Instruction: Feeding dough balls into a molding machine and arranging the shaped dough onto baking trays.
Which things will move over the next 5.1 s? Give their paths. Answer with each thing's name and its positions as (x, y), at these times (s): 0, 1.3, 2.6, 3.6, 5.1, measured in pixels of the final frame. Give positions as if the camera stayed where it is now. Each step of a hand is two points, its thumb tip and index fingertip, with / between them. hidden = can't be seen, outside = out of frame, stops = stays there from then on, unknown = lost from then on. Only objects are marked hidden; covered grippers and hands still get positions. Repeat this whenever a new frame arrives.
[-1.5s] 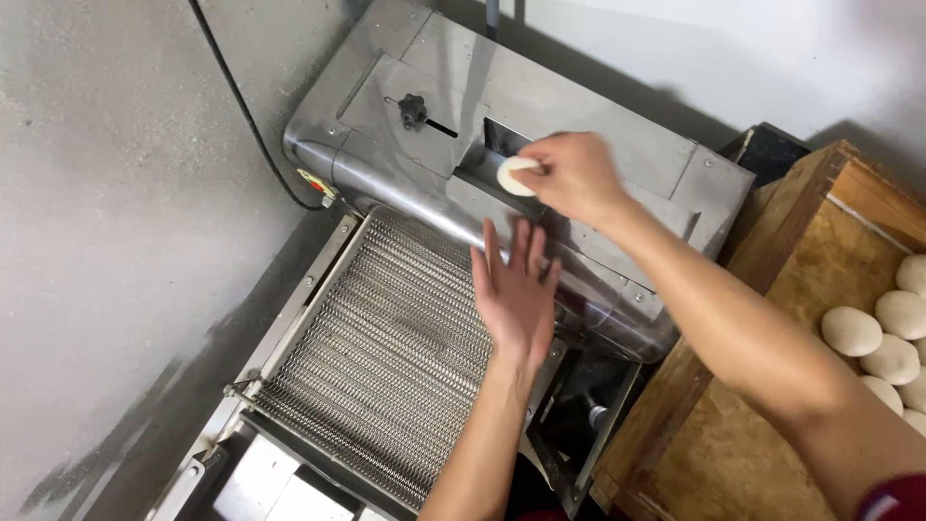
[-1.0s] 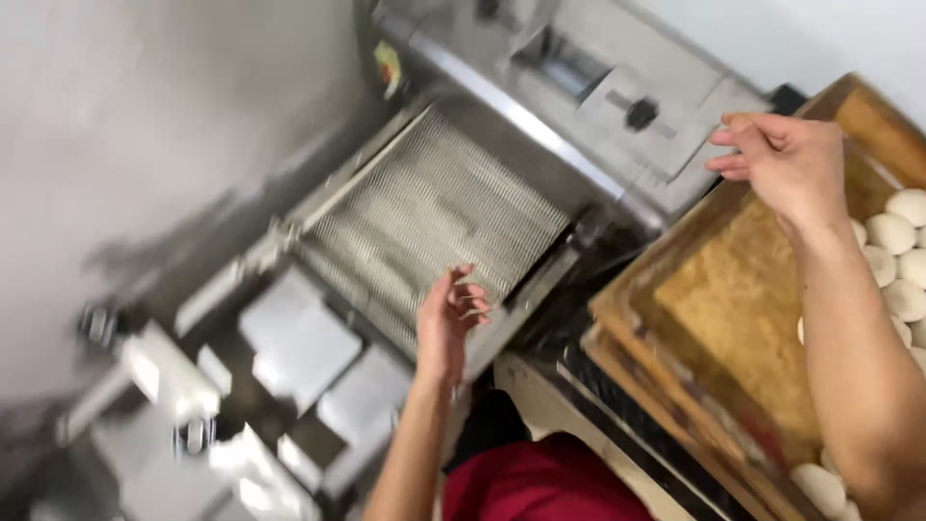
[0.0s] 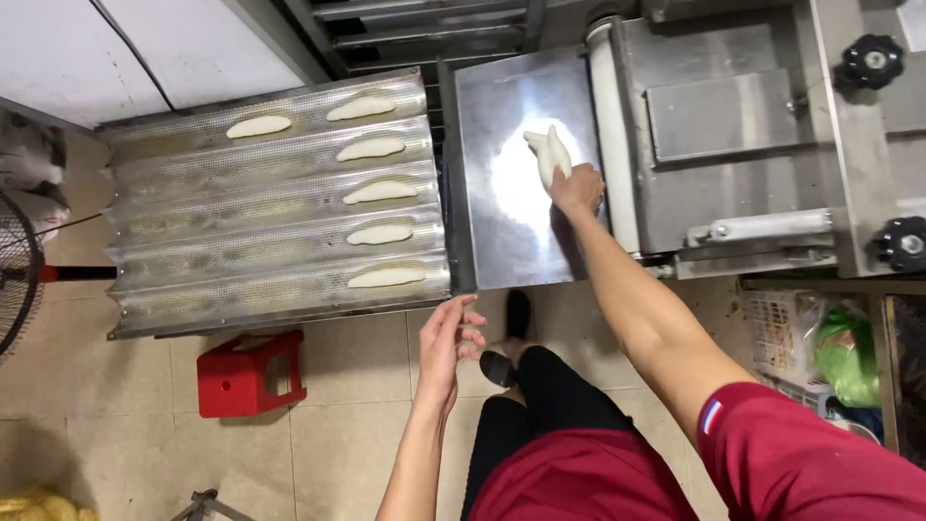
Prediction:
shaped dough roll: (558, 156) (278, 158) stops
shaped dough roll: hidden hidden hidden (329, 245) (307, 248)
left hand: (456, 304)/(473, 297) (247, 158)/(242, 165) (273, 204)/(263, 204) (308, 238)/(318, 237) (341, 254)/(357, 255)
right hand: (560, 167)/(573, 172) (383, 146)/(384, 136) (383, 174)/(388, 162) (317, 243)/(317, 227) (359, 259)/(357, 239)

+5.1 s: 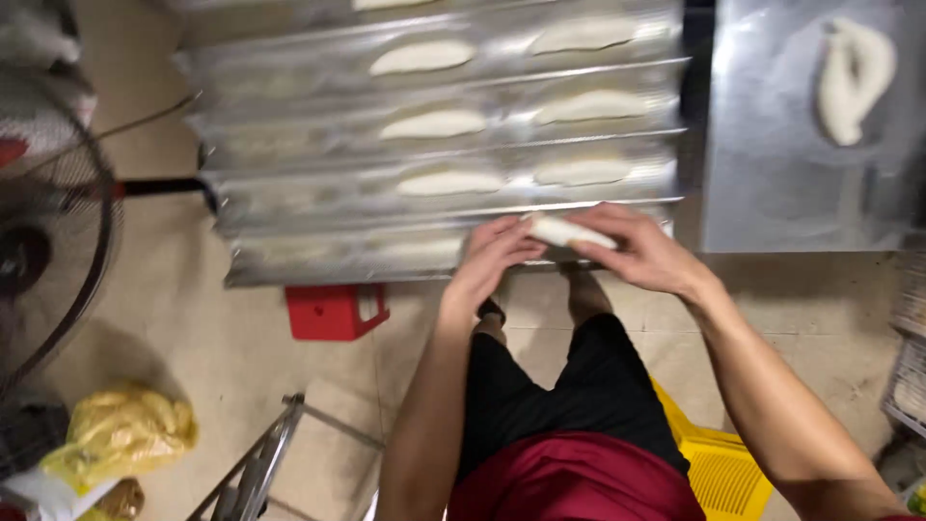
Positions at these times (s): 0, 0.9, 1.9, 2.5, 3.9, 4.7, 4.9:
shaped dough roll: (569, 233) (447, 246) (447, 246) (447, 246) (447, 246) hidden hidden
shaped dough roll: hidden (877, 59) (242, 28) (242, 13) (242, 13) hidden hidden
shaped dough roll: hidden (848, 89) (848, 89) (848, 89) (258, 75) hidden hidden
left hand: (532, 218)/(543, 216) (564, 189)/(550, 184) (236, 16)/(243, 22) (261, 20)/(251, 23) (228, 70)/(220, 74) outside outside
right hand: (585, 238)/(571, 203) (878, 76)/(913, 56) (262, 34)/(260, 8) (698, 26)/(714, 7) (284, 74)/(283, 47) outside outside

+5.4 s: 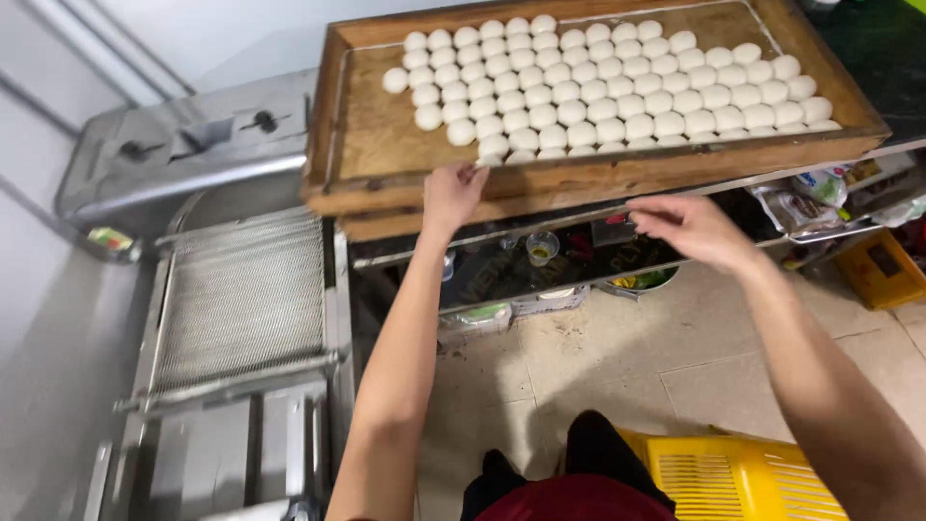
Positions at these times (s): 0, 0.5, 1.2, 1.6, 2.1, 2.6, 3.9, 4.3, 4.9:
round dough ball: (650, 30) (687, 9) (462, 27) (328, 38) hidden hidden hidden hidden hidden
round dough ball: (493, 148) (508, 134) (376, 130) (286, 127) (188, 170) (202, 159) hidden hidden hidden
round dough ball: (462, 132) (462, 132) (458, 129) (309, 119) (200, 163) hidden hidden hidden hidden
round dough ball: (543, 25) (543, 25) (543, 25) hidden hidden hidden (564, 26) (535, 34) (414, 31)
round dough ball: (395, 80) (395, 80) (395, 80) (395, 80) (395, 80) (395, 80) (398, 90) (369, 78) (325, 59)
round dough ball: (421, 77) (421, 77) (421, 77) (421, 77) (421, 77) (421, 77) (421, 77) (380, 79) (334, 23)
left hand: (483, 177)/(473, 180) (523, 149)/(506, 139) (473, 125)/(450, 130) (313, 122)/(305, 120) (176, 164)/(199, 158) (176, 179)/(208, 156) (407, 86)/(395, 83) (375, 43)/(374, 54) (334, 31)/(320, 26)
right hand: (631, 225)/(623, 208) (663, 31)/(666, 21) unknown

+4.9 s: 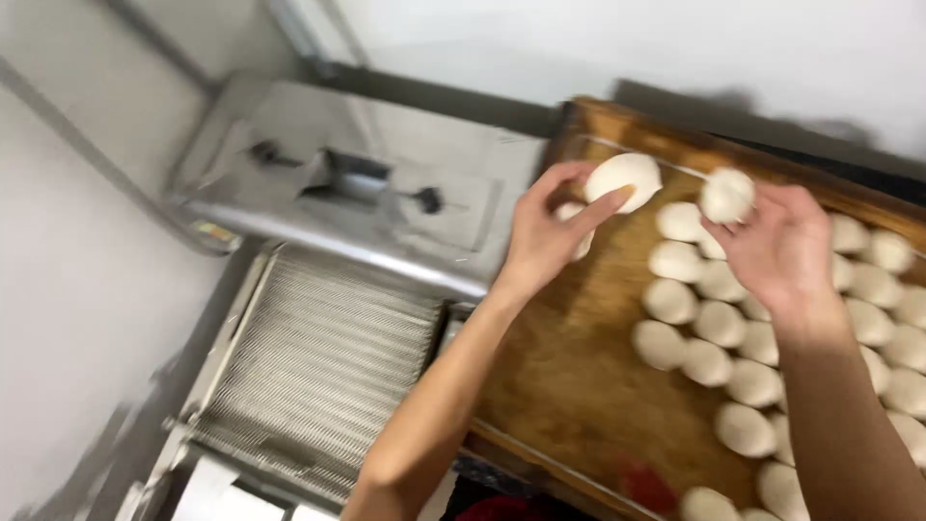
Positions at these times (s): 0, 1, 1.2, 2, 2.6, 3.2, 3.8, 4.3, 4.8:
round dough ball: (574, 232) (366, 267) (359, 255) hidden hidden hidden hidden hidden hidden
round dough ball: (622, 182) (337, 185) hidden hidden hidden hidden hidden hidden hidden
left hand: (618, 212)/(598, 183) (327, 248)/(361, 229) (316, 252)/(359, 225) (247, 432)/(285, 392) outside outside outside outside outside
right hand: (762, 187)/(723, 173) (331, 191)/(333, 171) (339, 196)/(339, 180) (484, 200)/(478, 183) outside outside outside outside outside

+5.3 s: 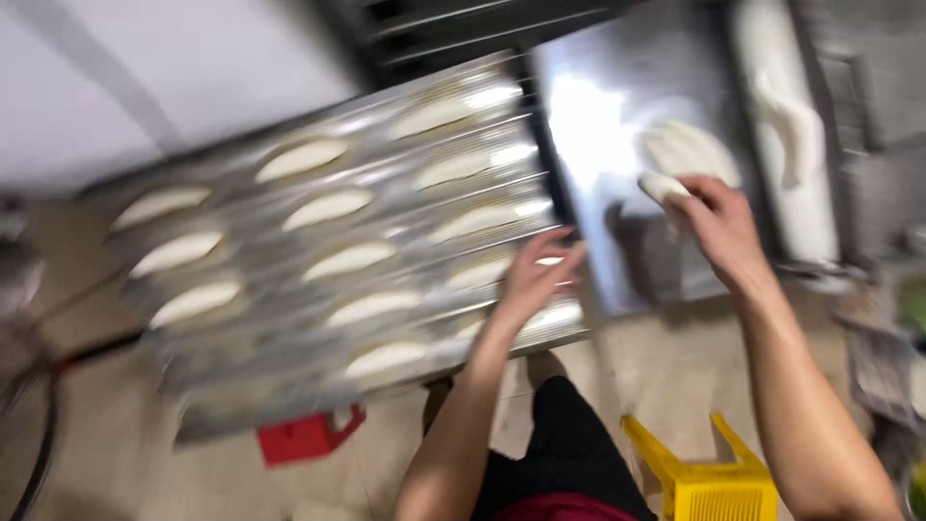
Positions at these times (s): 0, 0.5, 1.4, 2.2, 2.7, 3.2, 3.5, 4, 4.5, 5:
shaped dough roll: (667, 191) (242, 355) (222, 355) (222, 355) (222, 355) (222, 355) hidden hidden hidden hidden
shaped dough roll: hidden hidden (717, 157) (254, 411) (228, 410) (224, 448) (224, 448) hidden hidden hidden
perforated baguette tray: hidden hidden hidden hidden hidden hidden hidden outside outside (406, 479)
left hand: (566, 251)/(559, 234) (222, 351)/(241, 344) (361, 306)/(352, 297) (248, 405)/(259, 395) (209, 398)/(203, 402) outside outside outside outside outside
right hand: (666, 200)/(665, 187) (257, 371)/(253, 345) (736, 180)/(756, 151) (286, 415)/(279, 394) (262, 419)/(256, 400) outside outside outside outside (610, 315)/(612, 305)

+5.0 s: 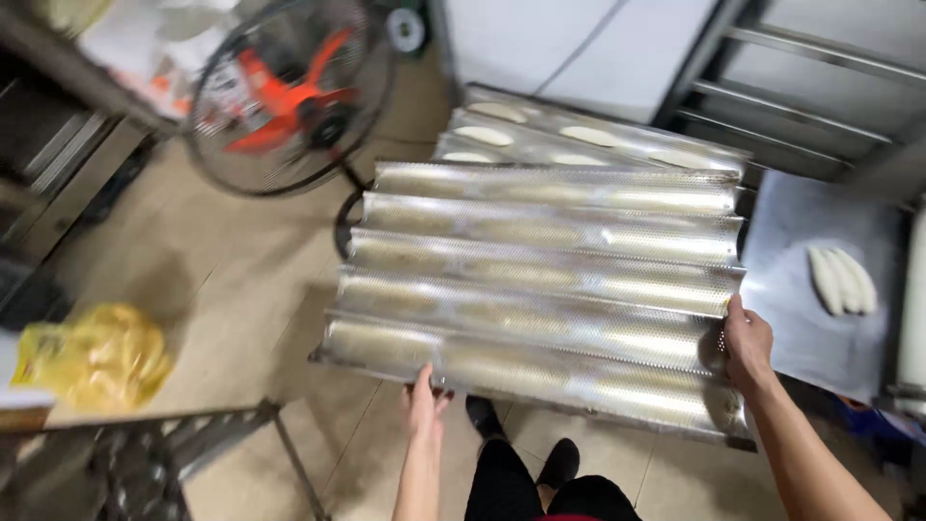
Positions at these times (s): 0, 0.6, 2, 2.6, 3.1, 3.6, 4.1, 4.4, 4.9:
perforated baguette tray: (543, 289) (571, 190) (582, 170) stops
shaped dough roll: (859, 281) (859, 281) (704, 165) (679, 142) stops
shaped dough roll: (843, 281) (843, 281) (843, 281) (836, 271) (844, 242) (668, 174) stops
shaped dough roll: (825, 282) (825, 282) (825, 282) (825, 282) (825, 282) (825, 282) (812, 274) (802, 279) (667, 219)
left hand: (425, 366)/(419, 366) (464, 251)/(455, 270) (695, 152)/(695, 161) (697, 134)/(683, 136) (807, 211)/(795, 218) (669, 161)/(662, 166) (706, 169)/(697, 167) (777, 233)/(764, 221) (672, 193)/(663, 203)
right hand: (732, 294)/(726, 310) (725, 241)/(722, 256) (734, 161)/(733, 146) (852, 257)/(864, 242) (863, 227)/(863, 211) (702, 168)/(703, 160) (832, 266)/(848, 257) (848, 251)/(825, 251) (706, 206)/(706, 204)

